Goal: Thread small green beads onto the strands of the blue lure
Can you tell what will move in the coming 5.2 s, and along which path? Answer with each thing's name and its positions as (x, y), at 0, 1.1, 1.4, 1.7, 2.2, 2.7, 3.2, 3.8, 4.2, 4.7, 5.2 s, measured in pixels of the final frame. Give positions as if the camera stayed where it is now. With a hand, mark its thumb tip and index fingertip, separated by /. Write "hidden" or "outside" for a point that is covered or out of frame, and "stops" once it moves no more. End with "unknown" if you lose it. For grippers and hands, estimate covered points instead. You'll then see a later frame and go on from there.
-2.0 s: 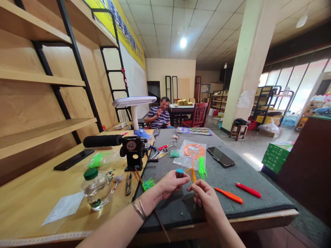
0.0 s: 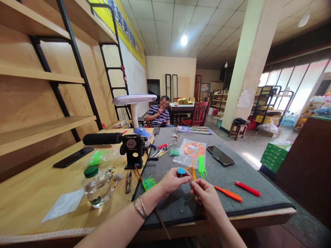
blue beaded lure: (181, 172) (183, 176) (182, 175) (184, 177) (185, 178) (185, 180) (185, 180) (185, 178) (178, 170) (186, 182) (181, 172)
left hand: (193, 178)/(192, 179) (195, 184)/(194, 186) (194, 183)/(193, 182) (193, 186)/(192, 184) (192, 187)/(193, 185) (192, 188)/(194, 186) (193, 188)/(193, 185) (195, 184)/(191, 187) (190, 175)/(188, 176) (193, 189)/(192, 189) (180, 175)/(183, 176)
right hand: (191, 181)/(191, 188) (198, 175)/(199, 178) (199, 177)/(199, 180) (195, 187)/(198, 192) (194, 187)/(197, 192) (192, 185)/(195, 191) (192, 185)/(195, 191) (192, 184)/(193, 189) (194, 187)/(196, 193) (194, 189)/(195, 195) (196, 189)/(199, 194)

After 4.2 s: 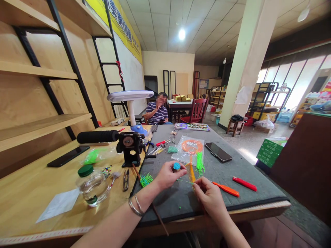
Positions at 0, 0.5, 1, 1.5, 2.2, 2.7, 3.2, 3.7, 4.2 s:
blue beaded lure: (176, 167) (184, 178) (179, 169) (184, 178) (179, 170) (182, 172) (180, 169) (184, 179) (183, 174)
left hand: (188, 172)/(186, 173) (191, 185)/(190, 186) (178, 172)/(181, 172) (191, 180)/(191, 177) (193, 177)/(191, 174) (194, 180)/(192, 179) (189, 173)/(188, 175) (189, 178)/(191, 181) (187, 176)/(188, 176)
right hand: (192, 183)/(194, 189) (192, 185)/(193, 191) (194, 186)/(197, 190) (194, 180)/(198, 185) (190, 178)/(189, 180) (192, 179)/(193, 185) (195, 177)/(196, 185) (190, 176)/(189, 183) (191, 179)/(187, 178)

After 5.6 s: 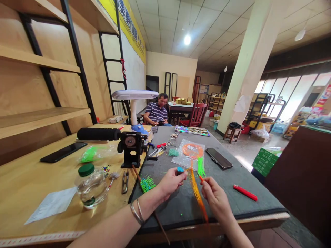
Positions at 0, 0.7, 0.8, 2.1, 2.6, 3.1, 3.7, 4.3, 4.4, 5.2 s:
blue beaded lure: (180, 171) (181, 172) (181, 172) (182, 174) (185, 177) (182, 175) (182, 174) (183, 174) (184, 175) (193, 204)
orange pointed needle tool: (203, 182) (195, 185) (195, 186) (198, 189) (196, 188) (194, 185) (196, 187) (198, 188) (200, 190) (219, 222)
left hand: (192, 172)/(186, 177) (192, 173)/(186, 178) (192, 173)/(185, 178) (194, 178)/(184, 182) (182, 180)/(185, 182) (187, 177)/(186, 180) (191, 175)/(186, 179) (194, 178)/(190, 179) (196, 180)/(191, 181) (206, 212)/(209, 202)
right hand: (202, 181)/(201, 187) (193, 186)/(189, 181) (194, 186)/(189, 182) (195, 190)/(188, 182) (193, 187)/(189, 182) (192, 183)/(189, 184) (193, 185)/(191, 186) (196, 185)/(193, 188) (199, 186)/(195, 190) (210, 215)/(205, 216)

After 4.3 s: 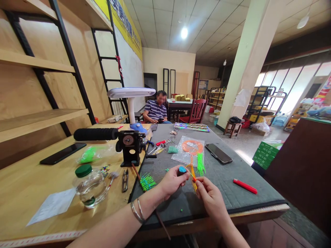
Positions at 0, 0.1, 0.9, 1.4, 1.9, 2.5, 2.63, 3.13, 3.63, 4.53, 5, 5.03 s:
blue beaded lure: (182, 171) (183, 172) (192, 199) (194, 204) (191, 191) (187, 185) (185, 184) (184, 182) (187, 181) (189, 185) (192, 191) (193, 191)
orange pointed needle tool: (198, 183) (199, 185) (218, 216) (220, 221) (211, 207) (222, 188) stops
dark blue-handled pliers: hidden hidden hidden hidden hidden outside outside outside outside (212, 217) (215, 215) (215, 215)
left hand: (193, 174)/(189, 175) (195, 176)/(191, 177) (204, 208)/(208, 197) (205, 212)/(205, 209) (203, 197)/(201, 201) (199, 192)/(195, 194) (198, 193)/(194, 195) (199, 191)/(195, 192) (200, 191)/(197, 193) (201, 195)/(197, 196) (203, 204)/(200, 202) (204, 205)/(200, 203)
right hand: (196, 181)/(192, 184) (198, 181)/(194, 185) (209, 210)/(205, 211) (209, 215)/(205, 218) (209, 204)/(205, 211) (223, 190)/(221, 182) (258, 221)/(255, 214) outside unknown

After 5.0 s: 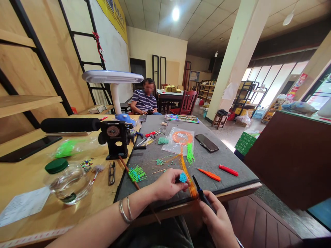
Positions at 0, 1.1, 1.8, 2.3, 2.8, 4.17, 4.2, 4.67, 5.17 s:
blue beaded lure: (183, 178) (195, 187) (179, 179) (178, 177) (180, 177) (180, 179) (181, 179) (180, 177) (179, 175)
dark blue-handled pliers: (203, 197) (246, 241) outside outside outside outside outside hidden hidden
silver thread snips: (239, 243) (239, 243) (239, 243) (235, 242) hidden (199, 193) (201, 194) (233, 227) (241, 246)
left hand: (192, 189)/(189, 188) (205, 196)/(201, 197) (190, 188)/(186, 190) (190, 186)/(187, 186) (190, 187)/(187, 187) (193, 190)/(190, 189) (193, 190)/(189, 190) (192, 187)/(189, 188) (192, 183)/(188, 185)
right hand: (199, 201)/(199, 195) (212, 220)/(209, 208) outside outside unknown

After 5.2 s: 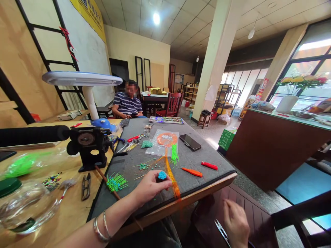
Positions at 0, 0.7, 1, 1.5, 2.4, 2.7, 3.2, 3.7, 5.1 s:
blue beaded lure: (162, 176) (161, 171) (160, 169) (160, 169) (161, 169) (161, 168) (158, 169) (158, 171) (162, 176)
red lighter: (209, 165) (197, 166) (180, 176) (178, 176) (177, 177) (177, 176) (193, 169) (202, 165) (202, 166)
left hand: (174, 182)/(171, 185) (173, 177)/(170, 179) (173, 174)/(170, 176) (173, 172)/(169, 175) (173, 173)/(169, 176) (173, 173)/(169, 175) (172, 173)/(168, 177) (171, 173)/(168, 175) (171, 179)/(170, 179)
right hand: (224, 205)/(223, 200) (196, 163)/(192, 170) (180, 163)/(177, 179) (178, 165)/(175, 181) (177, 166)/(175, 181) (177, 166)/(175, 180) (195, 161)/(189, 171) (198, 162)/(201, 163) (174, 180)/(171, 179)

